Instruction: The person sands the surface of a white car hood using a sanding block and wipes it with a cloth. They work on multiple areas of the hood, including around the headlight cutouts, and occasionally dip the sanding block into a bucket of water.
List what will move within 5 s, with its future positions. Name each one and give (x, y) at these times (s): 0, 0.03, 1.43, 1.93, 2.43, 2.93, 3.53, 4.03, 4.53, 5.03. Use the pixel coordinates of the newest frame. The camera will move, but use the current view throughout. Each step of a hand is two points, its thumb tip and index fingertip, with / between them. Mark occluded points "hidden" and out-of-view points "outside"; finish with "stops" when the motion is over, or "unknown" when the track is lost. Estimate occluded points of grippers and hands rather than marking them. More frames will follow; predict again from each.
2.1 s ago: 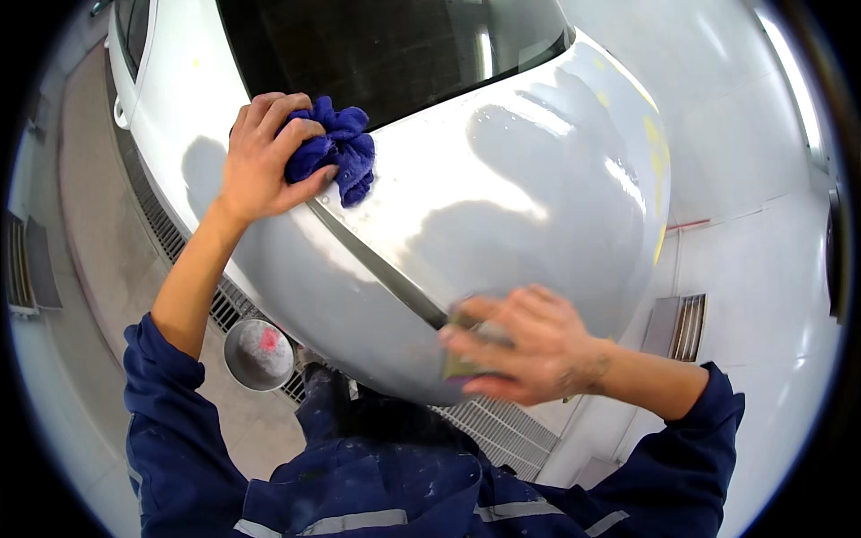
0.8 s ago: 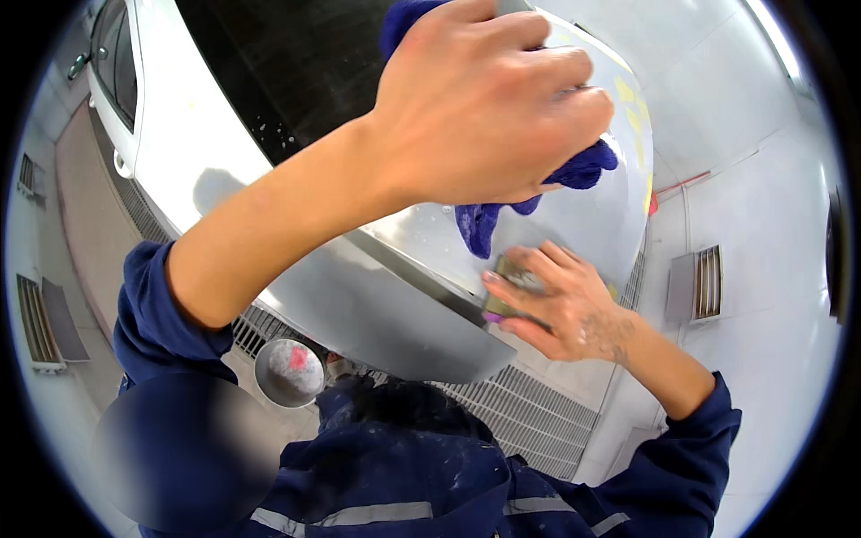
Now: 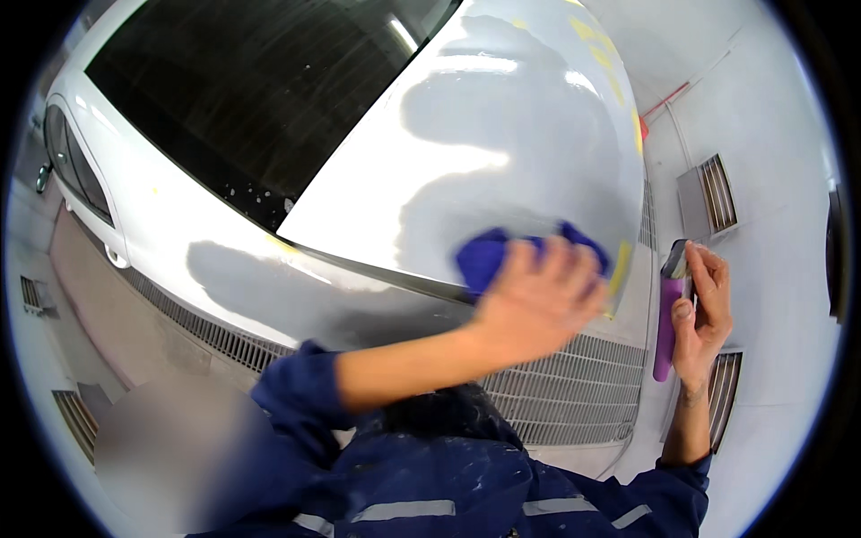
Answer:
blue cloth: (527, 260) (549, 265) (568, 275) (391, 152) (360, 146) (365, 144) (370, 135) (467, 163) (455, 159) (461, 160)
purple sanding block with sandpaper: (674, 307) (675, 308) (671, 352) (595, 305) (552, 298) (514, 291) (621, 316) (599, 260) (592, 260) (595, 245)
left hand: (569, 307)/(572, 283) (593, 310)/(598, 289) (614, 309)/(619, 287) (424, 144)/(424, 102) (371, 187)/(349, 125) (367, 192)/(351, 126) (370, 182)/(363, 120) (477, 229)/(478, 155) (464, 228)/(464, 155) (469, 225)/(465, 152)
right hand: (675, 305)/(693, 251) (679, 304)/(698, 251) (665, 353)/(699, 318) (560, 338)/(557, 291) (513, 339)/(500, 290) (469, 330)/(461, 290) (583, 339)/(591, 293) (559, 255)/(571, 212) (559, 256)/(571, 222) (562, 226)/(576, 197)

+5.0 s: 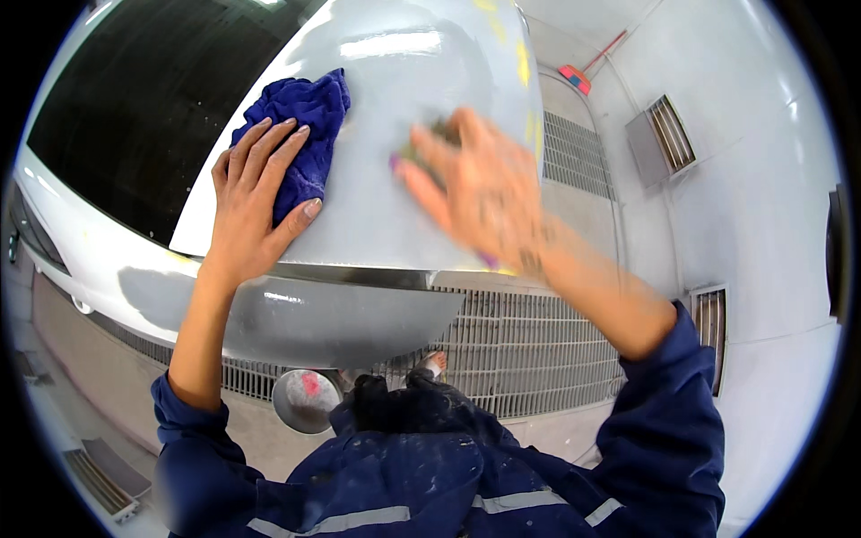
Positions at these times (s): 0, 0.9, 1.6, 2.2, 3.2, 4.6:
blue cloth: (293, 143) (295, 137) (296, 138) (294, 131) (420, 154) (371, 96)
purple sanding block with sandpaper: (457, 191) (461, 228) (493, 194) (476, 193) (520, 176) (459, 170)
left hand: (315, 204)/(299, 133) (313, 207)/(292, 134) (318, 203)/(290, 126) (316, 190)/(280, 117) (448, 212)/(452, 169) (392, 104)/(380, 71)
right hand: (407, 179)/(423, 144) (416, 214)/(425, 171) (441, 209)/(448, 171) (427, 198)/(436, 152) (490, 161)/(507, 127) (417, 142)/(430, 108)

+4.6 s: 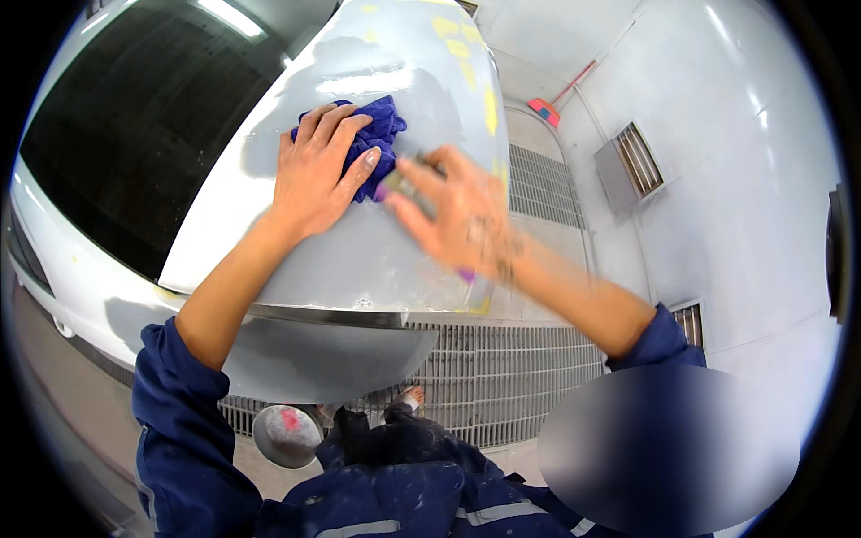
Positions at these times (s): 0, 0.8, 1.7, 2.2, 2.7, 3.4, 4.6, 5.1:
purple sanding block with sandpaper: (436, 218) (480, 245) (502, 225) (430, 256) (454, 188) (482, 279) (496, 229) (498, 278)
left hand: (375, 154)/(363, 120) (372, 154)/(358, 119) (371, 152)/(358, 120) (365, 153)/(353, 118) (375, 162)/(358, 114) (369, 163)/(357, 113) (370, 172)/(351, 116) (369, 171)/(357, 111)
right hand: (397, 192)/(409, 159) (452, 237)/(461, 199) (466, 222)/(476, 188) (404, 200)/(426, 187) (418, 167)/(443, 155) (451, 258)/(460, 223) (457, 260)/(451, 219) (463, 286)/(463, 242)

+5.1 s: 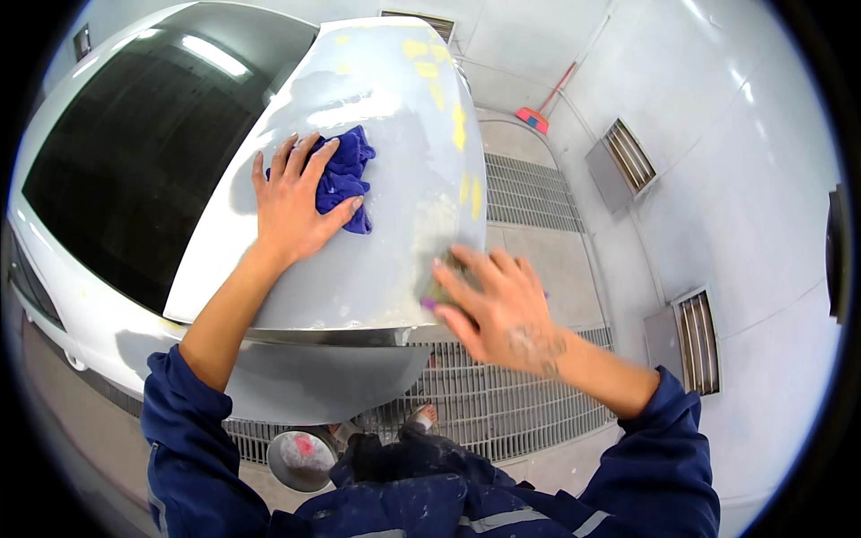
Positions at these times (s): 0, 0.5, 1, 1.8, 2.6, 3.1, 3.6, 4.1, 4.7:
blue cloth: (332, 176) (370, 206) (363, 214) (422, 209) (360, 172) (352, 170) (365, 174) (354, 178) (351, 180)
purple sanding block with sandpaper: (478, 289) (484, 238) (488, 230) (464, 264) (450, 257) (441, 262) (456, 281) (445, 301) (432, 331)
left hand: (350, 200)/(332, 144) (368, 238)/(371, 200) (379, 259)/(370, 208) (428, 248)/(426, 218) (391, 213)/(376, 161) (381, 214)/(380, 160) (389, 217)/(383, 150) (391, 218)/(388, 162) (390, 220)/(398, 176)
right hand: (445, 299)/(440, 257) (437, 253)/(444, 223) (447, 234)/(451, 202) (455, 241)/(470, 223) (443, 221)/(460, 207) (446, 217)/(462, 201) (450, 256)/(471, 233) (446, 261)/(468, 239) (440, 286)/(466, 264)

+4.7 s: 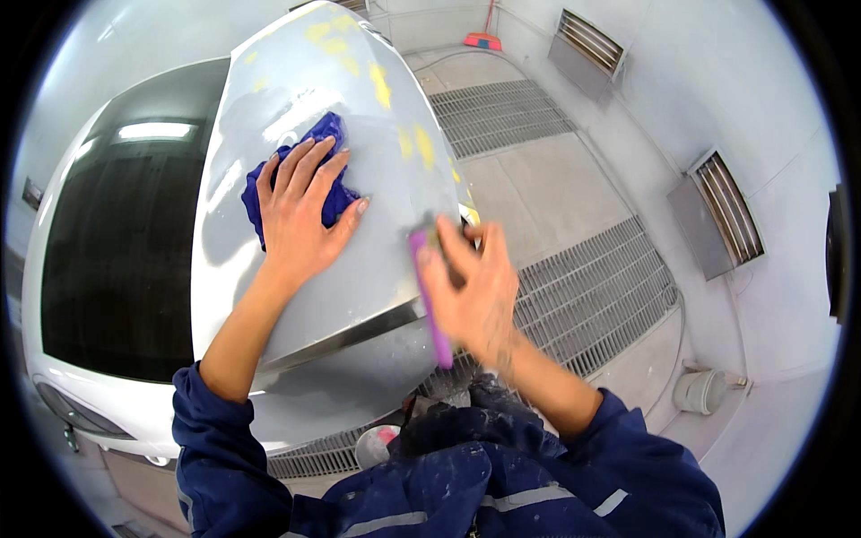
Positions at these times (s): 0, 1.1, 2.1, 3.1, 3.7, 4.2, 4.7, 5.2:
purple sanding block with sandpaper: (441, 293) (442, 307) (533, 274) (515, 308) (411, 215) (423, 271) (437, 247) (444, 249)
left hand: (357, 200)/(344, 154) (359, 198)/(346, 156) (407, 279)/(382, 217) (533, 332)/(483, 271) (353, 335)/(372, 345) (358, 318)/(390, 311) (356, 321)/(389, 315) (339, 338)/(368, 328)
right hand: (431, 245)/(451, 211) (430, 333)/(406, 303) (520, 292)/(523, 261) (539, 332)/(518, 271) (406, 256)/(381, 214) (408, 277)/(389, 239) (421, 258)/(411, 215) (422, 290)/(409, 244)

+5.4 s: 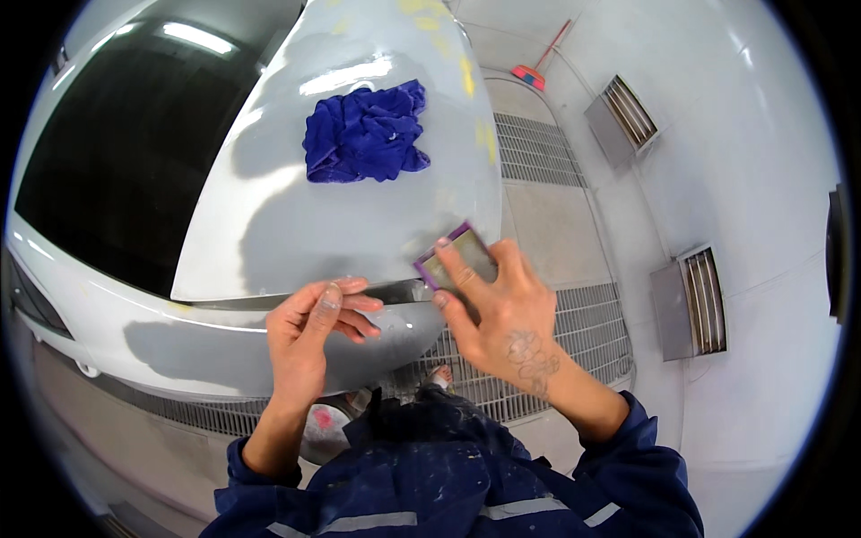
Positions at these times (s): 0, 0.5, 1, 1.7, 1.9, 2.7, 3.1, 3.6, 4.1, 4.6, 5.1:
blue cloth: (366, 133) (386, 118) (412, 147) (429, 150) (419, 148) (426, 149) (432, 150) (431, 208) (433, 137) (421, 143) (421, 143)
purple sanding block with sandpaper: (468, 274) (495, 217) (465, 273) (489, 253) (462, 282) (467, 276) (484, 238) (473, 279) (484, 232) (484, 230) (475, 274)
left hand: (337, 290)/(362, 282) (417, 163)/(428, 121) (441, 186)/(447, 170) (459, 178)/(466, 155) (452, 177)/(460, 153) (448, 184)/(471, 141) (444, 181)/(469, 143) (446, 269)/(457, 253) (443, 178)/(447, 113) (421, 295)/(426, 205) (413, 299)/(420, 205)
right hand: (452, 291)/(453, 242) (492, 211)/(504, 190) (466, 247)/(484, 221) (485, 237)/(504, 221) (455, 263)/(480, 236) (468, 248)/(490, 223) (481, 223)/(495, 203) (470, 253)/(489, 226) (476, 226)/(492, 203) (480, 228)/(500, 198) (496, 240)/(497, 223)

